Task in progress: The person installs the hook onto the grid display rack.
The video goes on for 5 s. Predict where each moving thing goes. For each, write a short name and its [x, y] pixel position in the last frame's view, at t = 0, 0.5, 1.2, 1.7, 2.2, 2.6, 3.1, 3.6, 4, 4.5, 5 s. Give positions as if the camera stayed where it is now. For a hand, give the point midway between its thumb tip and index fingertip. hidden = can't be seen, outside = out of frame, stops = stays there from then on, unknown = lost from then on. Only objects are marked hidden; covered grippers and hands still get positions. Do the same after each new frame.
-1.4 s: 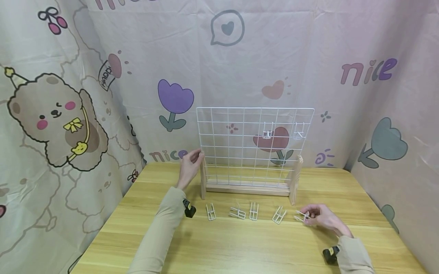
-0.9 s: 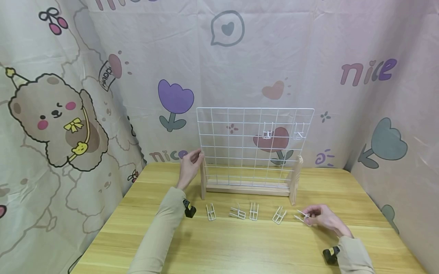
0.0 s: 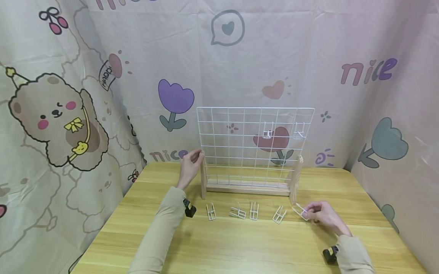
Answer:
white wire hook: [300, 212] [293, 206] [276, 193] [263, 177] [251, 159] [244, 145] [240, 134] [237, 129] [237, 127] [237, 130] [237, 131]
right hand: [302, 217] [292, 211] [274, 198] [261, 181] [249, 163] [242, 151] [237, 139] [234, 132] [234, 131] [234, 133] [235, 134]

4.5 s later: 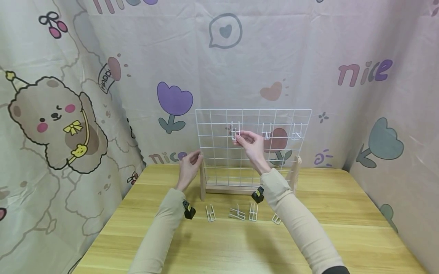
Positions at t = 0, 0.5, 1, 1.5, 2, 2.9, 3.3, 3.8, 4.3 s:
white wire hook: [276, 219] [276, 219] [276, 219] [276, 219] [276, 219] [276, 219] [273, 213] stops
right hand: [233, 135] [233, 136] [234, 138] [239, 147] [259, 177] [276, 205] [271, 201] [272, 208] [269, 209]

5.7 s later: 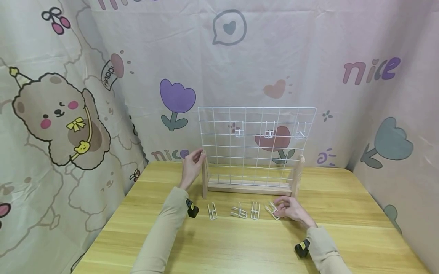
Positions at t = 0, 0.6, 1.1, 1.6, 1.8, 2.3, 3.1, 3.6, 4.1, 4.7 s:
white wire hook: [272, 212] [272, 211] [273, 210] [273, 210] [273, 210] [273, 209] [271, 201] [269, 194] [257, 186] [244, 171]
right hand: [272, 212] [272, 214] [273, 214] [273, 214] [273, 214] [273, 213] [271, 206] [267, 199] [256, 192] [241, 177]

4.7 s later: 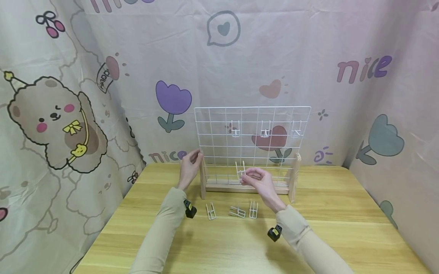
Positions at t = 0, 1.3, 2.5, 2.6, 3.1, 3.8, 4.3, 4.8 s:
white wire hook: [241, 170] [208, 134] [205, 128] stops
right hand: [239, 176] [206, 139] [202, 133] [203, 133] [203, 135] [206, 142] [216, 156] [238, 176]

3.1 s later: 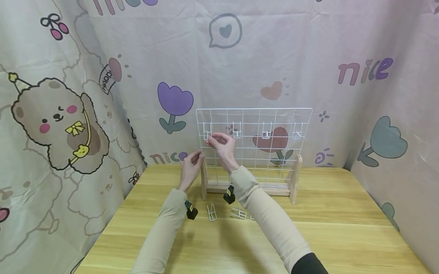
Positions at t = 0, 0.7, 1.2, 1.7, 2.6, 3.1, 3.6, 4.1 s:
white wire hook: [252, 218] [252, 218] [252, 218] [252, 218] [252, 218] [253, 211] [258, 212] [264, 212]
right hand: [205, 137] [207, 143] [217, 157] [239, 178] [252, 200] [251, 205] [258, 205] [262, 210]

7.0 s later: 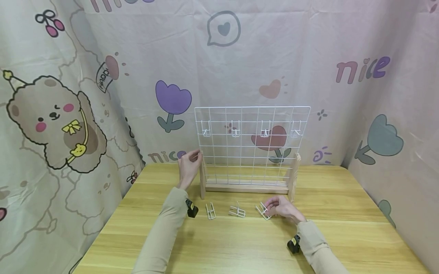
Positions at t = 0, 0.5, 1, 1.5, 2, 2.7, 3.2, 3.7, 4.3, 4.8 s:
white wire hook: [263, 211] [263, 211] [263, 210] [262, 210] [263, 207] [264, 199] [270, 186] [273, 179] [276, 170] [277, 166]
right hand: [262, 214] [263, 214] [262, 214] [263, 215] [262, 212] [262, 205] [268, 191] [272, 182] [274, 174] [275, 170]

